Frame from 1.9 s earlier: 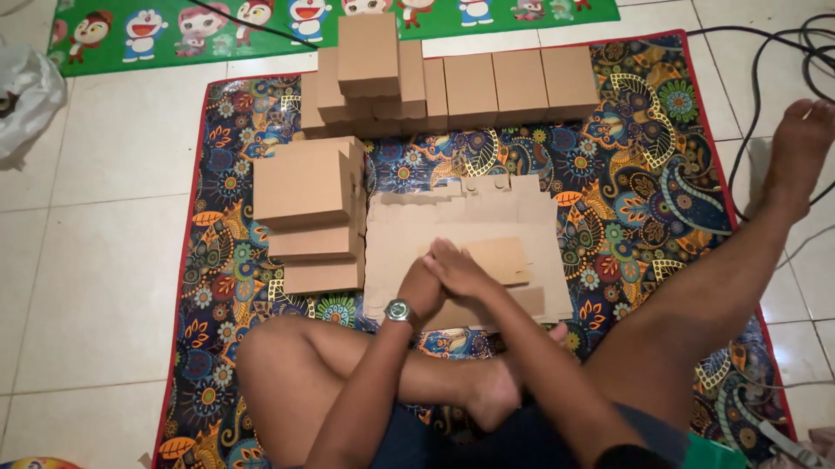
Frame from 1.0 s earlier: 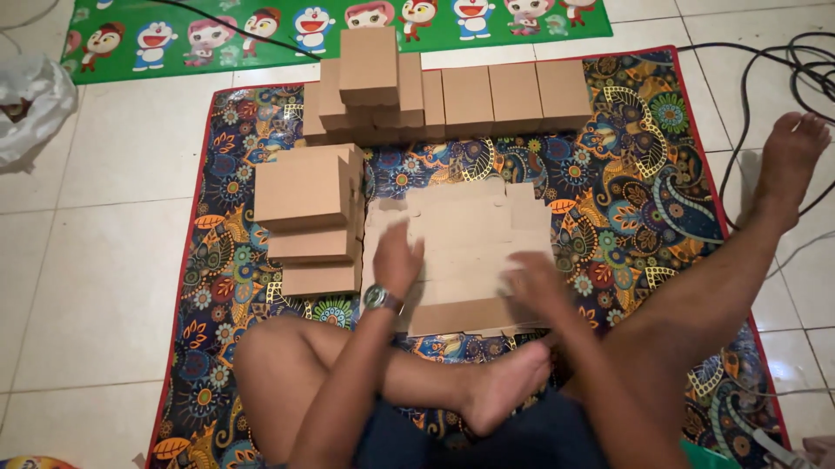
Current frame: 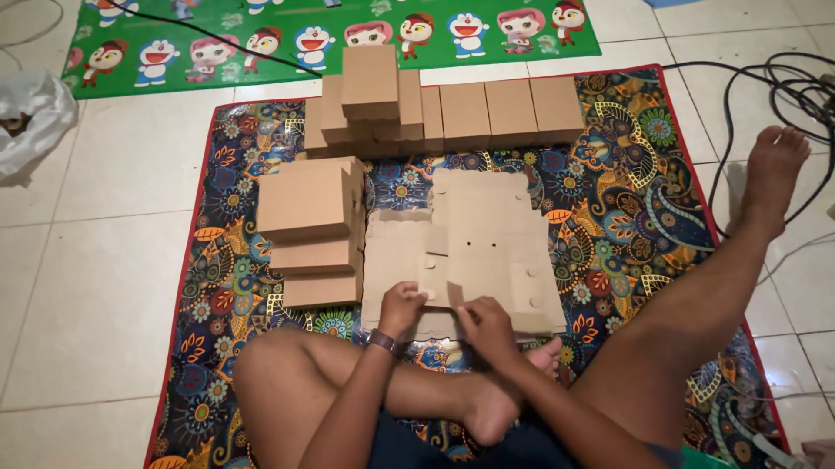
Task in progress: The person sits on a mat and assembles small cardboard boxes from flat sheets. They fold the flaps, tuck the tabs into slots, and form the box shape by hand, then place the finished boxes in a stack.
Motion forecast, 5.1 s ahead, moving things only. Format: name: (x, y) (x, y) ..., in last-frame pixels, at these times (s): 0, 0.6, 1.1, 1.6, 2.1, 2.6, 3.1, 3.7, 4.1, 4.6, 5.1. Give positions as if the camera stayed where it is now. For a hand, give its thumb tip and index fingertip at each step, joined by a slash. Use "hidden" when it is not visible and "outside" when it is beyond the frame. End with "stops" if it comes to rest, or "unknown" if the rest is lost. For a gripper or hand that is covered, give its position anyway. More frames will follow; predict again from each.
brown cardboard box blank: (483, 250) (484, 253) (482, 251) (482, 254) (481, 253) (481, 252) (470, 249) (444, 246) (444, 250) stops
left hand: (427, 296)/(419, 287) (448, 304)/(439, 286) (446, 303)/(437, 287) (449, 304)/(442, 288) (452, 304)/(442, 294) (454, 303)/(452, 294) (429, 299)/(424, 282) (429, 296)/(424, 270) (486, 307)/(481, 308) (480, 309)/(483, 304) (480, 311)/(480, 295)
right hand: (458, 311)/(463, 314) (453, 307)/(456, 306) (460, 308)/(457, 306) (462, 305)/(459, 302) (461, 303)/(459, 290) (455, 310)/(453, 296) (515, 295)/(535, 273) (504, 294)/(503, 299) (502, 298)/(505, 302) (486, 301)/(489, 308) (488, 301)/(485, 307)

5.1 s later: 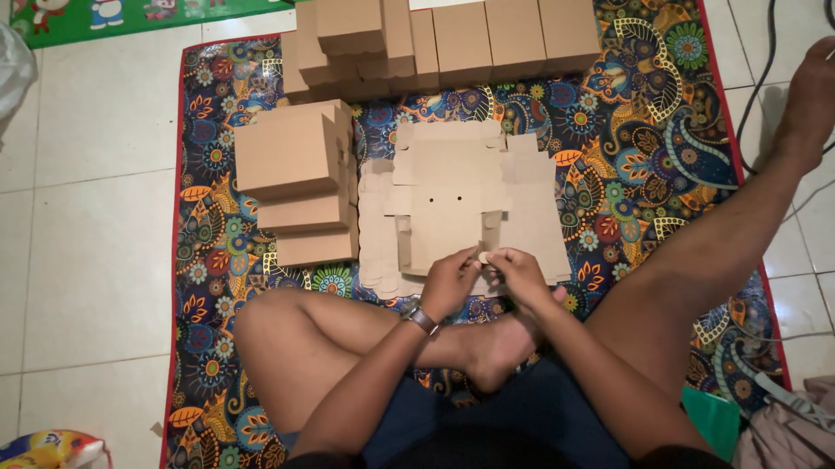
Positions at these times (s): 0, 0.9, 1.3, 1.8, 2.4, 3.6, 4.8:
brown cardboard box blank: (446, 205) (444, 206) (449, 200) (471, 204) (478, 212) (486, 217) (455, 214)
left hand: (479, 266)/(479, 248) (474, 270)/(480, 250) (442, 238)/(409, 210) (483, 271)/(448, 211) (451, 241)/(452, 244) (465, 246)/(451, 246) (421, 222)/(402, 215)
right hand: (489, 254)/(486, 260) (486, 262)/(482, 262) (502, 259)/(506, 246) (503, 229)/(518, 210) (469, 240)/(469, 237) (465, 247)/(463, 243) (502, 231)/(523, 213)

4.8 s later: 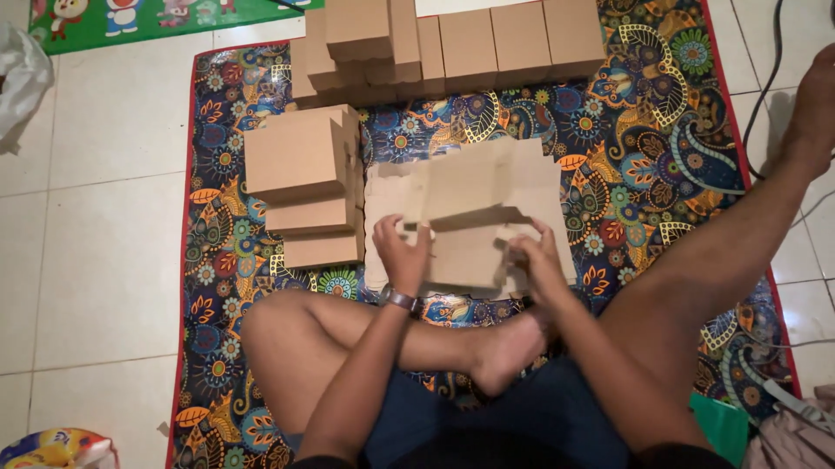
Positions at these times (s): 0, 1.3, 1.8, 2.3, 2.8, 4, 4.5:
brown cardboard box blank: (463, 219) (456, 219) (451, 223) (451, 226) (454, 229) (495, 239) (505, 245)
left hand: (429, 226)/(411, 219) (483, 242)/(474, 231) (485, 255)/(487, 236) (484, 255)/(486, 237) (480, 266)/(491, 240) (459, 234)/(467, 214) (478, 252)/(489, 239)
right hand: (510, 236)/(531, 219) (510, 260)/(513, 265) (501, 251)/(497, 249) (497, 251)/(493, 251) (486, 254)/(489, 251) (497, 244)/(500, 243) (515, 251)/(517, 259)

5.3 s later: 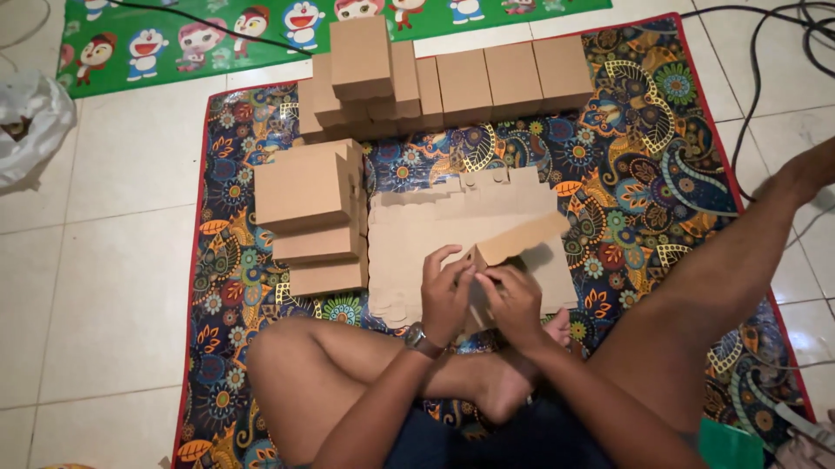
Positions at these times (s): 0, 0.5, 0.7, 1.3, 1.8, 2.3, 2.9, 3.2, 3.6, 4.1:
brown cardboard box blank: (504, 263) (503, 258) (505, 259) (497, 268) (462, 267) (439, 260) (438, 257) (435, 257) (446, 259) (462, 266)
left hand: (474, 269)/(473, 266) (483, 277)/(480, 267) (485, 280)/(471, 270) (454, 268)/(449, 250) (426, 255)/(407, 231) (480, 280)/(450, 261) (472, 278)/(459, 259) (463, 277)/(456, 253) (476, 285)/(476, 259) (422, 244)/(404, 208)
right hand: (478, 278)/(483, 277) (482, 278)/(493, 260) (482, 281)/(486, 280) (490, 277)/(498, 266) (524, 256)/(517, 250) (499, 274)/(495, 274) (486, 274)/(487, 271) (483, 275)/(482, 267) (482, 274)/(500, 258) (510, 244)/(510, 215)

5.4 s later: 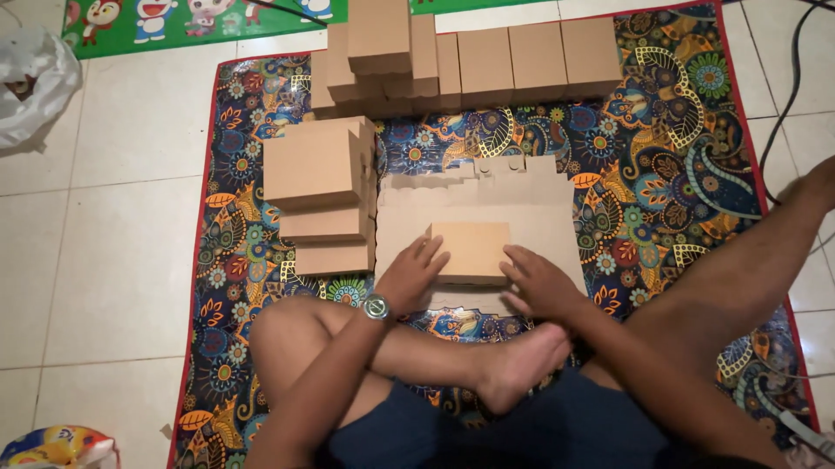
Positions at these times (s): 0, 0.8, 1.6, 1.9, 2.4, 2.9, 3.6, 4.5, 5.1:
brown cardboard box blank: (470, 251) (468, 247) (457, 253) (459, 252) (458, 258) (459, 250) (561, 115) (457, 38) (461, 45)
left hand: (432, 279)/(450, 251) (435, 249)/(434, 234) (444, 249)/(421, 223) (456, 255)/(429, 224) (435, 237)/(421, 237) (428, 234)/(420, 236) (452, 236)/(443, 221) (453, 236)/(447, 225) (452, 237)/(447, 229)
right hand: (504, 288)/(499, 263) (501, 264)/(503, 244) (484, 289)/(491, 247) (476, 305)/(494, 241) (475, 301)/(471, 260) (504, 276)/(502, 249) (586, 165)/(599, 147) (487, 73)/(501, 67) (495, 81)/(506, 71)

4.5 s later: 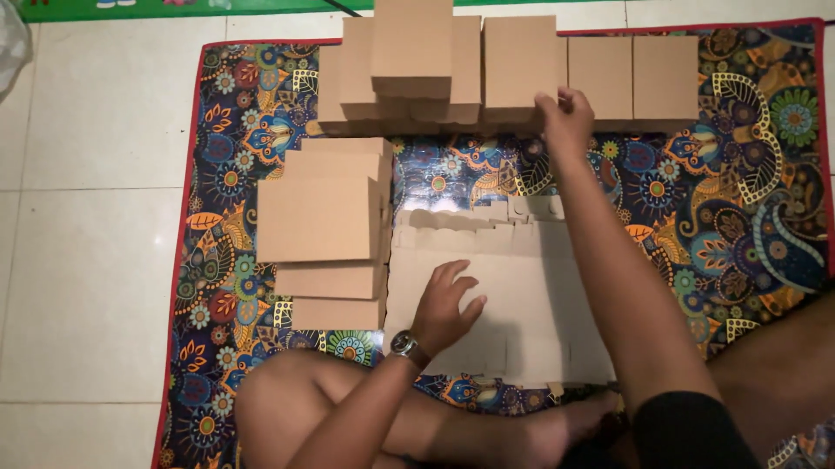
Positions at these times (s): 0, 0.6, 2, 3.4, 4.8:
brown cardboard box blank: (521, 65) (522, 71) (528, 130) stops
flat cardboard sheet: (502, 297) (502, 297) (502, 297) (508, 320) (501, 290)
left hand: (481, 300)/(475, 284) (480, 299)/(474, 286) (454, 352)/(465, 327) (479, 353)/(468, 347) (446, 332)/(433, 308)
right hand: (540, 95)/(557, 85) (547, 103)/(561, 90) (533, 380)/(517, 343) (544, 360)/(542, 357) (549, 335)/(571, 315)

